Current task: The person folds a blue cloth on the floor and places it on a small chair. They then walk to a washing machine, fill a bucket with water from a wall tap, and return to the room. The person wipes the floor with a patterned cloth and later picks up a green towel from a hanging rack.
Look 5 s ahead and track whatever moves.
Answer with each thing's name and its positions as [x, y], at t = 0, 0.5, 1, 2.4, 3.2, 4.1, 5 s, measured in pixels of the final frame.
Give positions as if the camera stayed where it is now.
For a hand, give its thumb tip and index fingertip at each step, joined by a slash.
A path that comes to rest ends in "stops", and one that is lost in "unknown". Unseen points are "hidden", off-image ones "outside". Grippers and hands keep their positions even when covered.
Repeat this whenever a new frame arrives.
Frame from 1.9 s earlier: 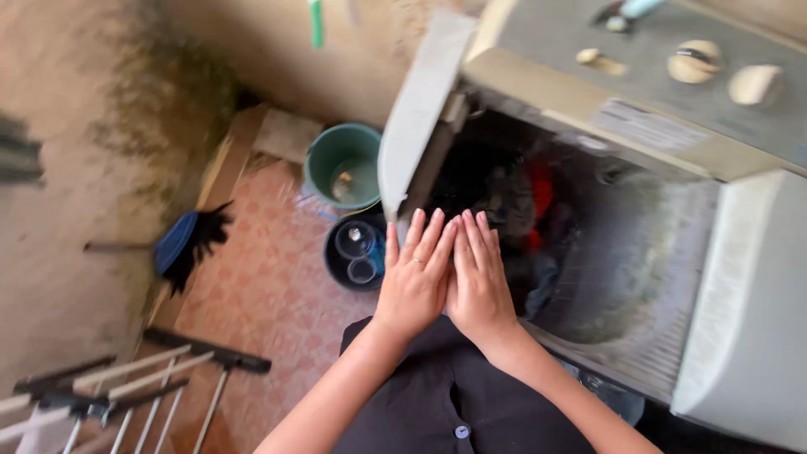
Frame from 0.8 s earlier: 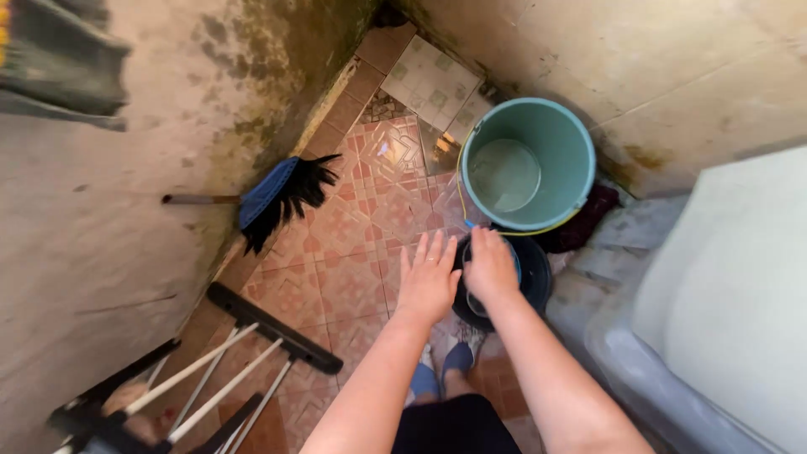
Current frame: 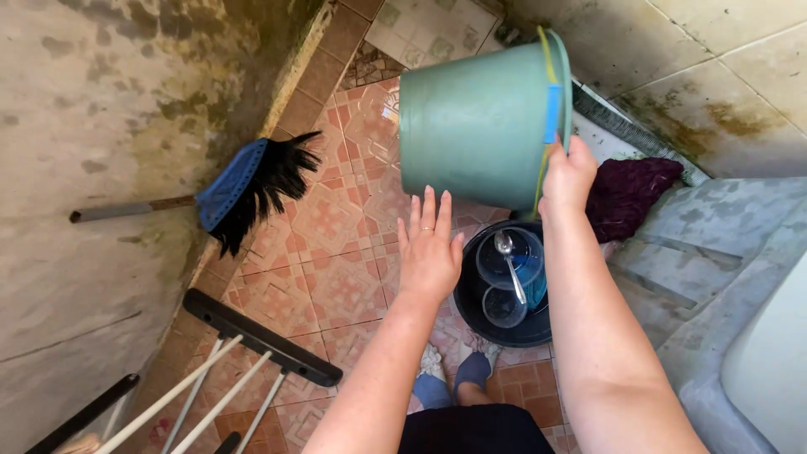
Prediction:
green plastic bucket: [483, 124] [487, 76] [624, 42] outside [782, 82] outside [806, 95]
left hand: [460, 238]/[445, 194] [468, 246]/[450, 194] [644, 222]/[486, 166] outside [768, 69]/[728, 81] [804, 55]/[738, 71] [684, 153]/[660, 179]
right hand: [553, 142]/[556, 136] [603, 123]/[592, 119] [675, 141]/[701, 149] unknown

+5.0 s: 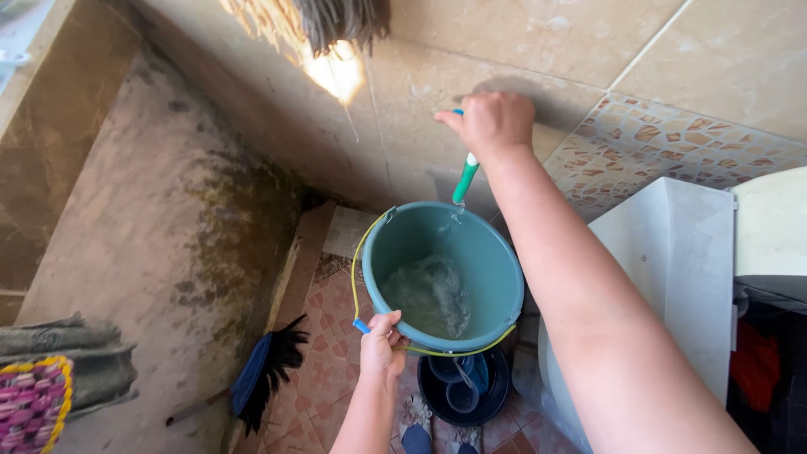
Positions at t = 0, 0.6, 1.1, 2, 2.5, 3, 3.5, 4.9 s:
green plastic bucket: [441, 277] [408, 324] [408, 325] [366, 336] [396, 326] [409, 301] [410, 265] [387, 249]
left hand: [393, 314]/[387, 324] [342, 368]/[334, 375] [357, 358]/[344, 358] [290, 379]/[281, 386] [324, 351]/[319, 365] [337, 337]/[304, 346] [419, 293]/[415, 294] [392, 288]/[394, 322]
right hand: [440, 115]/[477, 116] [403, 305]/[401, 300] [401, 345]/[408, 342] [436, 334]/[436, 322] [460, 337]/[462, 321] [468, 312]/[472, 299] [412, 264]/[428, 273] [430, 283]/[438, 279]

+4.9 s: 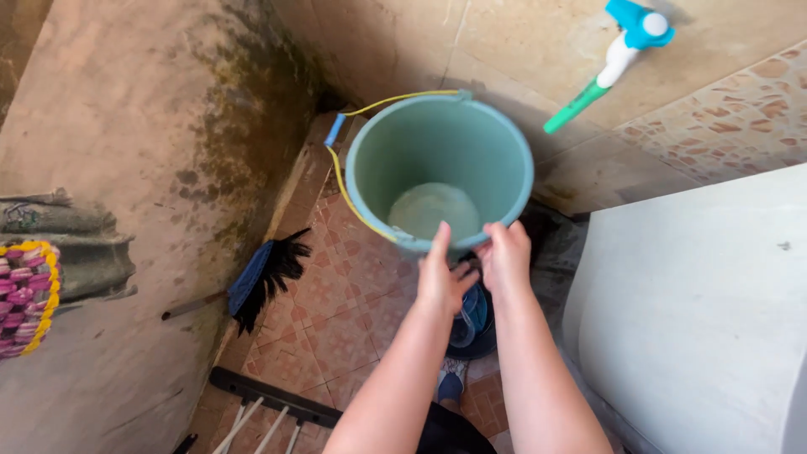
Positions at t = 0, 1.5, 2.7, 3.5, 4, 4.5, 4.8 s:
green plastic bucket: [439, 172] [503, 230] [444, 218] [391, 224] [393, 265] [369, 321] [359, 322]
blue and white tap with green spout: [633, 37] [628, 63] hidden [576, 100] stops
left hand: [441, 219]/[424, 254] [463, 290]/[463, 287] [423, 287]/[410, 282] [346, 348]/[323, 344] [344, 424]/[321, 416] [371, 388]/[352, 381] [353, 389]/[327, 380]
right hand: [485, 220]/[494, 218] [611, 49]/[625, 73] unknown

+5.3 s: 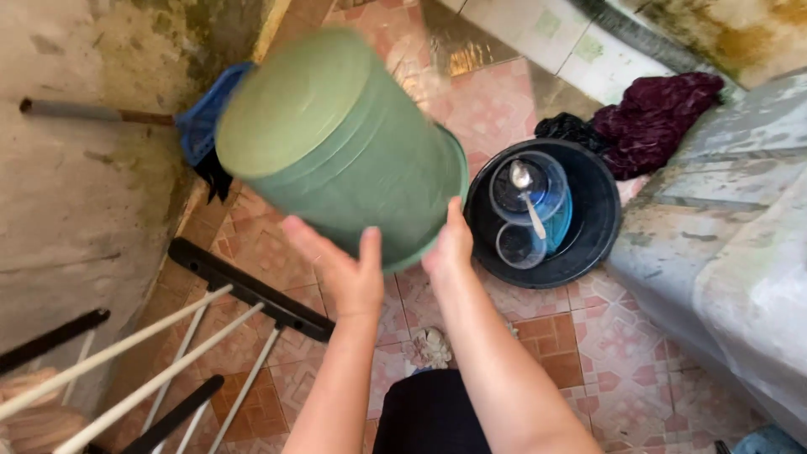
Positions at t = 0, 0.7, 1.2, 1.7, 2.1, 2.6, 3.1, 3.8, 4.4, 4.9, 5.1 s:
green plastic bucket: [343, 151] [379, 171] [414, 193] stops
left hand: [374, 231]/[297, 216] [396, 265]/[363, 249] unknown
right hand: [457, 189]/[446, 193] [434, 213]/[438, 216] unknown

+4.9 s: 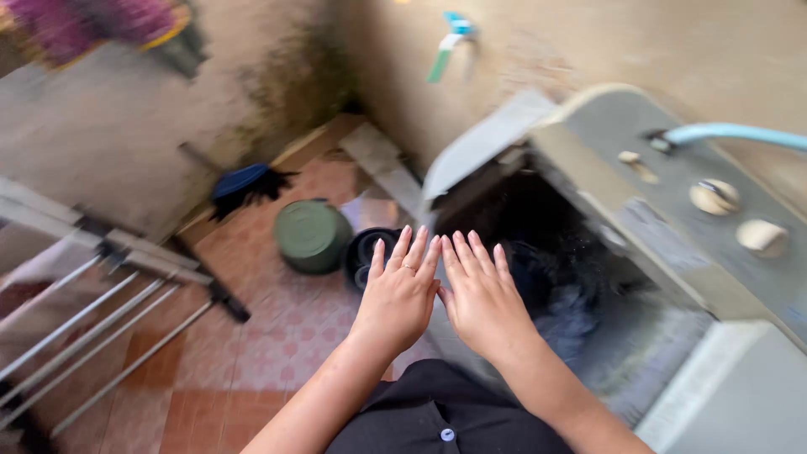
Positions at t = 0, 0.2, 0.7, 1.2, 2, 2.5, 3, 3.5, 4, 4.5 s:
left hand: [433, 284]/[435, 240] [273, 333]/[261, 286] outside outside unknown
right hand: [442, 295]/[446, 242] [288, 337]/[274, 281] outside outside unknown

